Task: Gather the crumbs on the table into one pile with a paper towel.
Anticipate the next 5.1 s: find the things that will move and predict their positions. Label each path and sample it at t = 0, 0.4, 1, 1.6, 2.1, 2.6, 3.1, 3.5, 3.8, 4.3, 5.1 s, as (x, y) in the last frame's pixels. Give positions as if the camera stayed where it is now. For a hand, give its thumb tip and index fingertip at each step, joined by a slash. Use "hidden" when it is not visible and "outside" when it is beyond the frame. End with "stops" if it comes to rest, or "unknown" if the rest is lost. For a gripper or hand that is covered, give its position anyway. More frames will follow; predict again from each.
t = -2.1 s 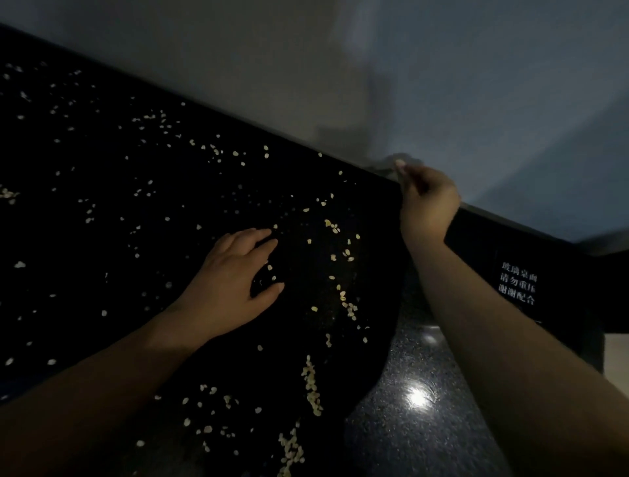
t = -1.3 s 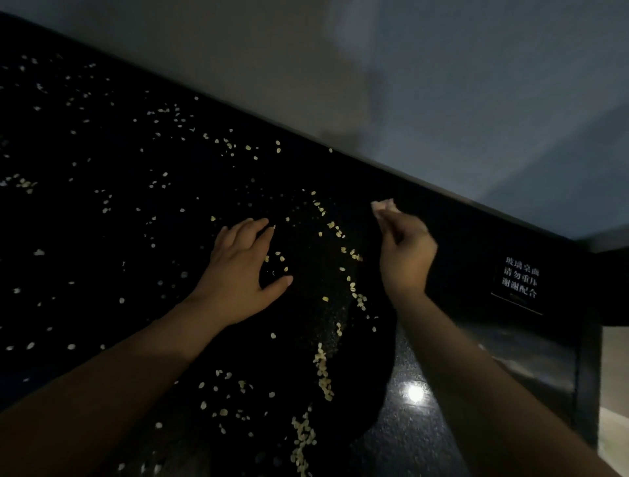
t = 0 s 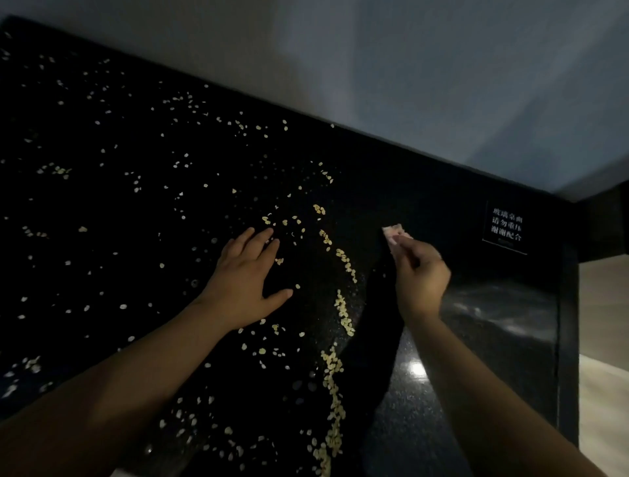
folded paper towel: (394, 237) (353, 277) (322, 303) (291, 323) (309, 348) (370, 406) (372, 471) (295, 429) outside (241, 461) (270, 404)
oat flake crumbs: (342, 315) (335, 336) (326, 372) (298, 370) (289, 343) (283, 443) (283, 443) (275, 421) (269, 420) (235, 426) (208, 412)
left hand: (295, 288)/(277, 235) (267, 315)/(259, 256) (251, 329)/(242, 269) (248, 334)/(241, 274) (225, 408)/(231, 327) (230, 455)/(222, 370) (225, 466)/(225, 371) (212, 476)/(226, 374) (199, 476)/(222, 377) (162, 429)/(179, 366) (135, 416)/(154, 351)
right hand: (394, 248)/(394, 238) (359, 266)/(358, 259) (327, 299)/(325, 289) (295, 335)/(291, 325) (305, 370)/(299, 355) (369, 419)/(369, 405) (372, 468)/(373, 452) (292, 452)/(294, 432) outside (248, 457)/(255, 441) (278, 385)/(288, 376)

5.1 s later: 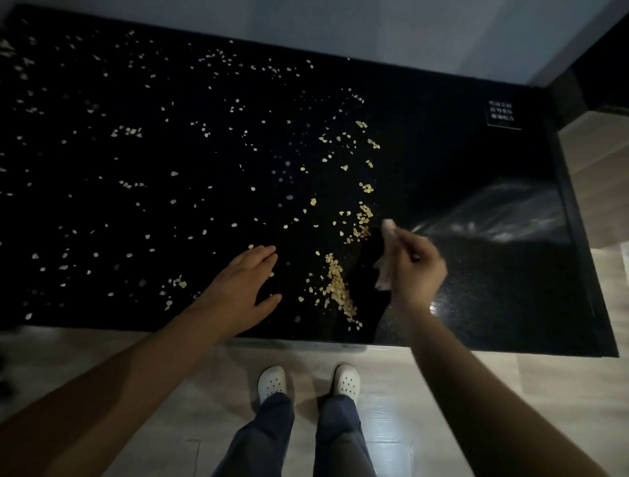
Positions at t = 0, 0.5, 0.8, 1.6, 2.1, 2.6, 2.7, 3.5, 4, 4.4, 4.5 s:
folded paper towel: (387, 251) (338, 246) (400, 201) (376, 153) (392, 132) (353, 133) (378, 120) (375, 94) (366, 82) (311, 102) (329, 102)
oat flake crumbs: (338, 275) (329, 274) (324, 281) (324, 281) (324, 281) (324, 281) (324, 281) (324, 281) (324, 281) (320, 202) (320, 192)
left hand: (283, 292)/(277, 246) (282, 279)/(278, 242) (283, 251)/(276, 221) (293, 215)/(263, 186) (289, 204)/(263, 189) (270, 174)/(254, 142) (270, 167)/(254, 135) (268, 162)/(255, 149) (266, 139)/(253, 126) (265, 116)/(249, 92) (264, 113)/(247, 99)
right hand: (393, 230)/(394, 229) (339, 230)/(340, 228) (404, 185)/(402, 184) (374, 164)/(370, 155) (388, 115)/(388, 116) (355, 115)/(355, 118) (377, 96)/(377, 103) (373, 85)/(375, 87) (365, 58)/(367, 67) (316, 112)/(311, 106) (328, 93)/(328, 90)

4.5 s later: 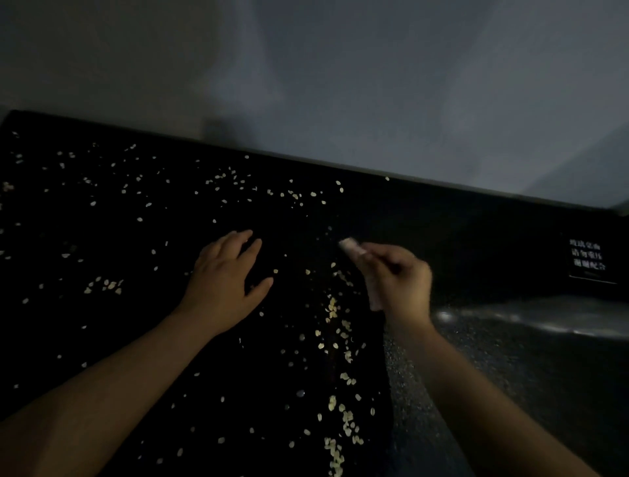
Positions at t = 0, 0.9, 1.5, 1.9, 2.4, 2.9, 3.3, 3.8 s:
folded paper towel: (362, 264) (348, 226) (317, 210) (351, 163) (333, 221) (325, 222) (330, 163) (309, 172)
oat flake crumbs: (342, 413) (342, 413) (342, 342) stops
right hand: (361, 253)/(361, 246) (352, 208)/(349, 207) (326, 199)/(321, 197) (354, 163)/(355, 157) (336, 208)/(333, 206) (322, 209)/(320, 207) (335, 158)/(330, 158) (318, 163)/(313, 164)

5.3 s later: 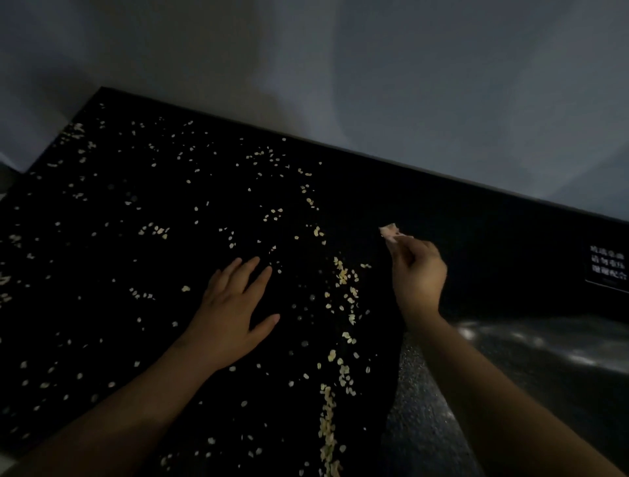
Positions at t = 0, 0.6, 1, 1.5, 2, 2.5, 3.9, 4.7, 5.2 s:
folded paper towel: (391, 235) (399, 262) (329, 326) (327, 362) (334, 249) (305, 320) (289, 283) (278, 211) (328, 150)
oat flake crumbs: (334, 379) (334, 379) (328, 447) (335, 457) (338, 421) stops
left hand: (279, 314)/(268, 263) (274, 322)/(262, 270) (267, 326)/(261, 272) (253, 379)/(253, 313) (218, 377)/(209, 309) (192, 372)/(192, 306) (170, 314)/(173, 268) (210, 233)/(198, 194) (196, 235)/(197, 198)
right hand: (395, 241)/(393, 235) (398, 260)/(397, 255) (337, 328)/(331, 326) (333, 380)/(324, 365) (336, 248)/(336, 244) (306, 300)/(302, 302) (289, 262)/(286, 261) (286, 226)/(276, 214) (324, 134)/(329, 144)

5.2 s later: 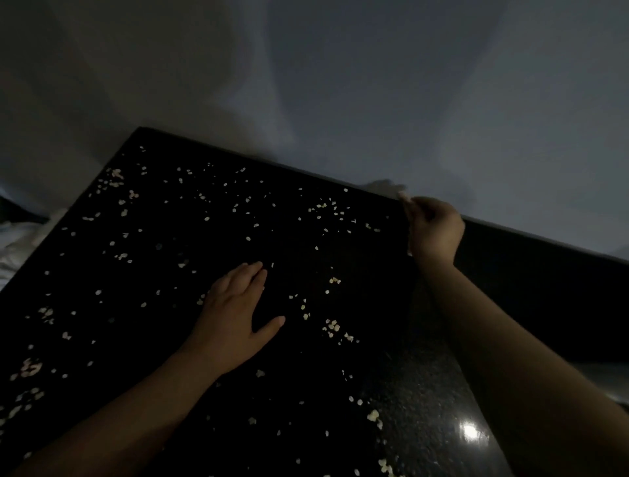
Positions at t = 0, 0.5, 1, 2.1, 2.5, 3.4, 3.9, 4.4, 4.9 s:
folded paper towel: (406, 208) (348, 261) (328, 256) (325, 190) (307, 222) (280, 176) (264, 167) (222, 202) (205, 216)
oat flake crumbs: (374, 418) (334, 325) (334, 326) (339, 301) (325, 288) (325, 288) (325, 288) (294, 272) (218, 240)
left hand: (285, 316)/(266, 262) (283, 313)/(265, 273) (277, 308)/(265, 267) (269, 303)/(268, 264) (228, 283)/(230, 253) (225, 285)/(220, 248) (181, 283)/(182, 243) (176, 274)/(178, 247) (177, 273)/(178, 250)
right hand: (405, 193)/(404, 201) (348, 260)/(347, 258) (336, 267)/(331, 261) (322, 193)/(320, 192) (298, 200)/(302, 212) (274, 181)/(274, 178) (257, 162)/(264, 172) (213, 194)/(224, 203) (211, 222)/(209, 222)

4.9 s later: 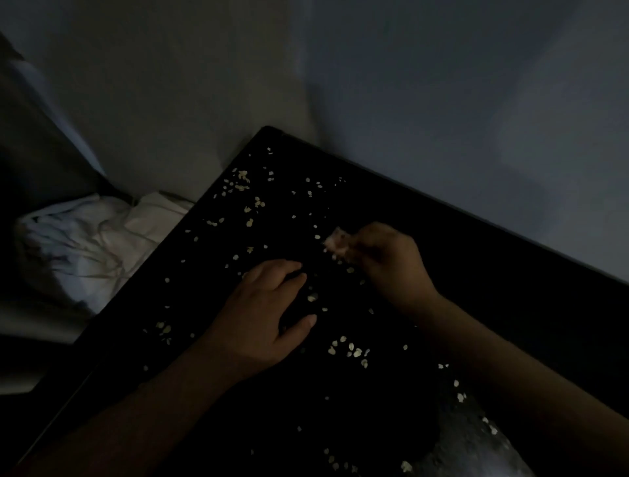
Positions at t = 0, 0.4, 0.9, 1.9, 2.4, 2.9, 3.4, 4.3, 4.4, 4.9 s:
folded paper towel: (340, 243) (354, 173) (340, 172) (261, 221) (259, 149) (237, 152) (210, 192) (158, 248) (170, 285) (154, 255)
oat flake crumbs: (354, 275) (358, 288) (358, 288) (272, 267) (225, 247) stops
left hand: (315, 314)/(306, 278) (304, 307)/(302, 269) (242, 300)/(235, 260) (211, 278)/(213, 255) (160, 261)/(164, 240) (158, 260)/(164, 239) (155, 257)/(164, 239) (101, 304)/(118, 322) (108, 299)/(117, 328) (103, 302)/(116, 331)
right hand: (346, 250)/(343, 250) (349, 172)/(347, 171) (329, 155)/(336, 176) (257, 221)/(260, 227) (258, 150)/(256, 148) (233, 146)/(237, 148) (203, 181)/(213, 191) (168, 251)/(163, 252) (183, 289)/(177, 294) (160, 262)/(150, 260)

